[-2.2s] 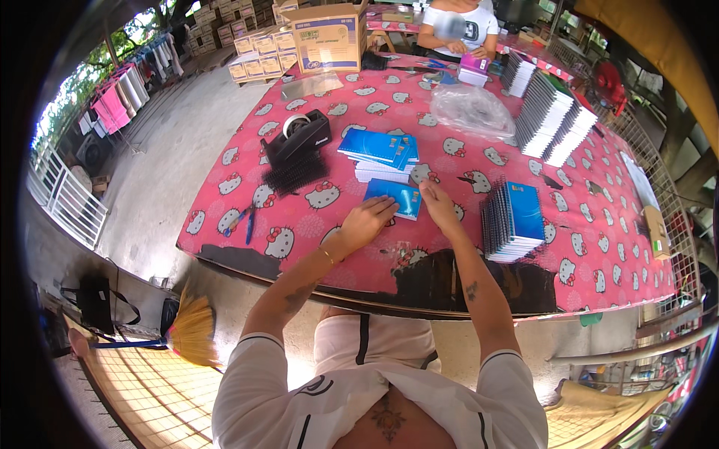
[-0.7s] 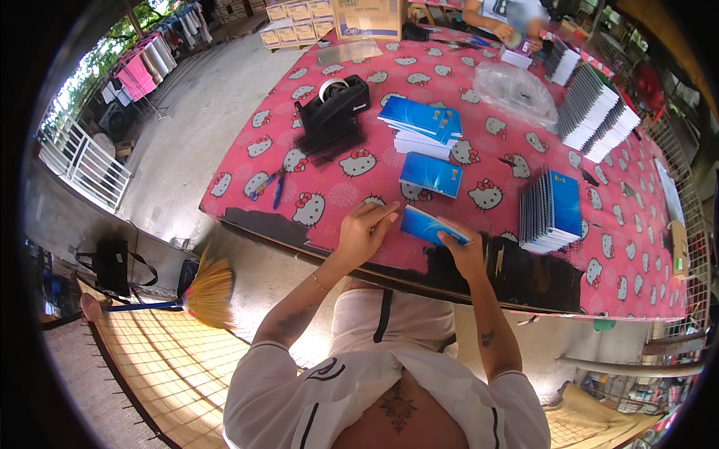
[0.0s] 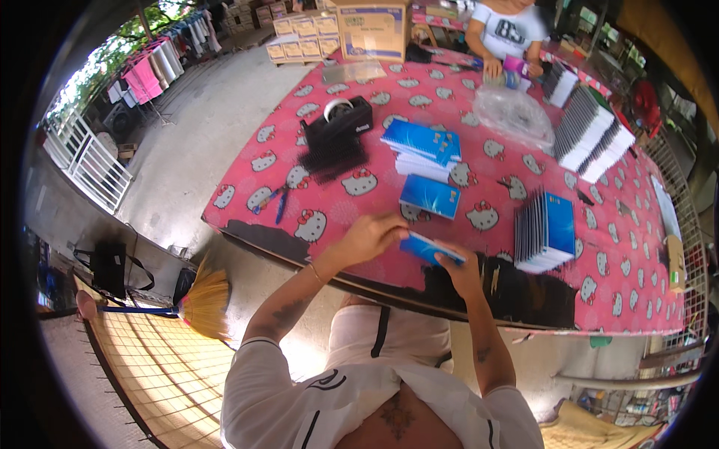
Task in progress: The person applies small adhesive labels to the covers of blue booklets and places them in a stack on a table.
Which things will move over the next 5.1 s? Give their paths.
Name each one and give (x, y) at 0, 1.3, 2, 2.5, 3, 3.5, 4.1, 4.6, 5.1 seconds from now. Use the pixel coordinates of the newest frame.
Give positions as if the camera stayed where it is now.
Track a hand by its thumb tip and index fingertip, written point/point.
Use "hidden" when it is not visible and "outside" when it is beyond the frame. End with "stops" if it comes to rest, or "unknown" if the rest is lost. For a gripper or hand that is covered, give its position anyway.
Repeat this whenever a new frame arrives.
blue booklet: (430, 249) (436, 266) (436, 268) (432, 272) (433, 256) (425, 257) (451, 272) (573, 203) (565, 226)
left hand: (404, 239)/(409, 222) (429, 258)/(422, 210) (425, 264)/(425, 244) (433, 270)/(423, 223) (439, 291)/(436, 245) (443, 290)/(445, 258) (441, 263)/(444, 256) (530, 212)/(541, 206) (538, 229)/(552, 229)
right hand: (437, 256)/(436, 243) (438, 263)/(439, 246) (432, 269)/(429, 254) (429, 269)/(425, 255) (436, 262)/(433, 246) (431, 269)/(430, 252) (452, 269)/(458, 264) (549, 255)/(581, 238) (563, 251)/(576, 230)

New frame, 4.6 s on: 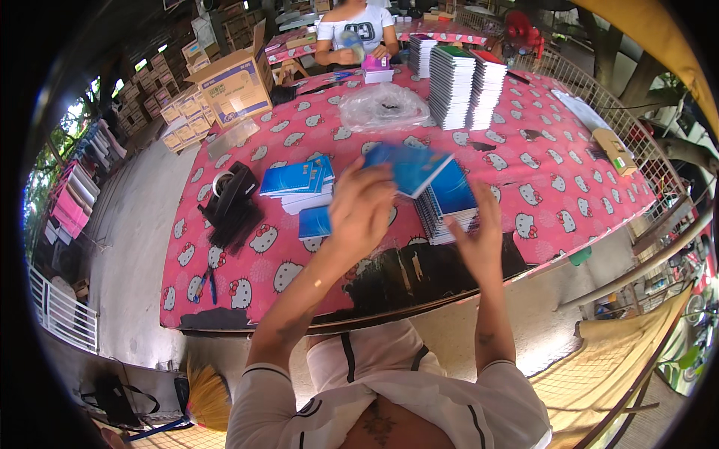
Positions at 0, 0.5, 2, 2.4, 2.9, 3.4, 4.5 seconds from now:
blue booklet: (407, 168) (451, 186) stops
blue booklet: (317, 222) (317, 222) (353, 264) (352, 261) (352, 263) (354, 270) (362, 279)
left hand: (392, 195)/(395, 185) (431, 201)/(443, 194) (251, 230)/(246, 226) (289, 253)/(287, 245) (309, 266)/(307, 264) (321, 271)/(317, 256) (346, 280)/(333, 254)
right hand: (447, 220)/(471, 188) (469, 207)/(476, 181) (363, 263)/(361, 250) (360, 266)/(358, 257) (359, 266)/(356, 257) (362, 272)/(359, 263) (366, 275)/(363, 265)

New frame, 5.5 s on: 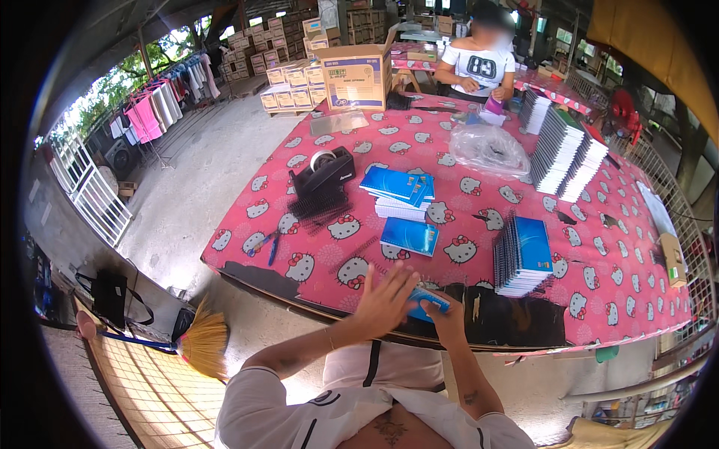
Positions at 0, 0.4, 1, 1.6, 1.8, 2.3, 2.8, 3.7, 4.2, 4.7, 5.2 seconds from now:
blue booklet: (425, 304) (422, 302) (420, 294) (426, 298) (418, 293) (411, 298) (417, 307) (405, 291) (406, 292) (412, 284) (426, 301)
left hand: (416, 303)/(414, 277) (412, 297)/(414, 283) (430, 321)/(422, 279) (426, 308)/(424, 278) (427, 312)/(418, 269) (421, 312)/(423, 279) (415, 306)/(420, 296) (429, 323)/(431, 289) (426, 319)/(430, 286) (433, 323)/(433, 285) (427, 298)/(430, 292)

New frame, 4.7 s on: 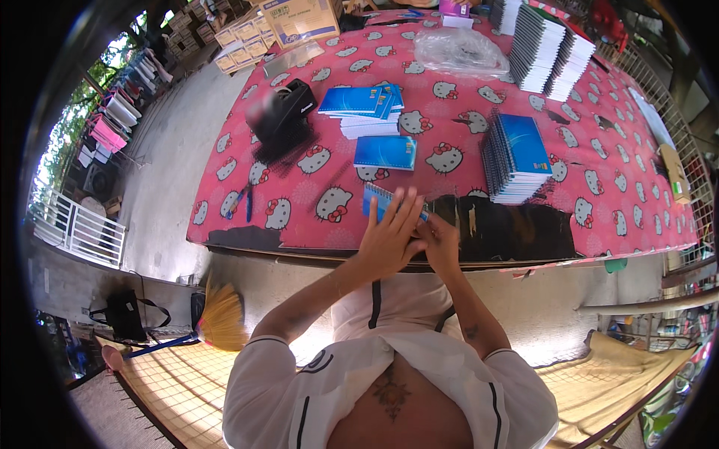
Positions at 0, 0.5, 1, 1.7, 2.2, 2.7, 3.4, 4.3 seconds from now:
blue booklet: (393, 208) (412, 224) (412, 226) (477, 153) (520, 140) stops
blue booklet: (349, 101) (349, 101) (349, 101) (349, 101) (349, 101) (348, 102) (413, 213) (406, 212)
left hand: (424, 248)/(416, 205) (411, 220)/(413, 214) (415, 223)/(418, 212) (473, 181)/(475, 160) (516, 117)/(521, 105) (346, 123)/(351, 111) (393, 209)/(382, 182) (365, 204)/(364, 193)
right hand: (417, 224)/(414, 215) (420, 225)/(418, 213) (429, 225)/(425, 217) (484, 198)/(504, 165) (534, 151)/(542, 135) (425, 180)/(422, 159) (419, 217)/(422, 201) (415, 220)/(411, 206)

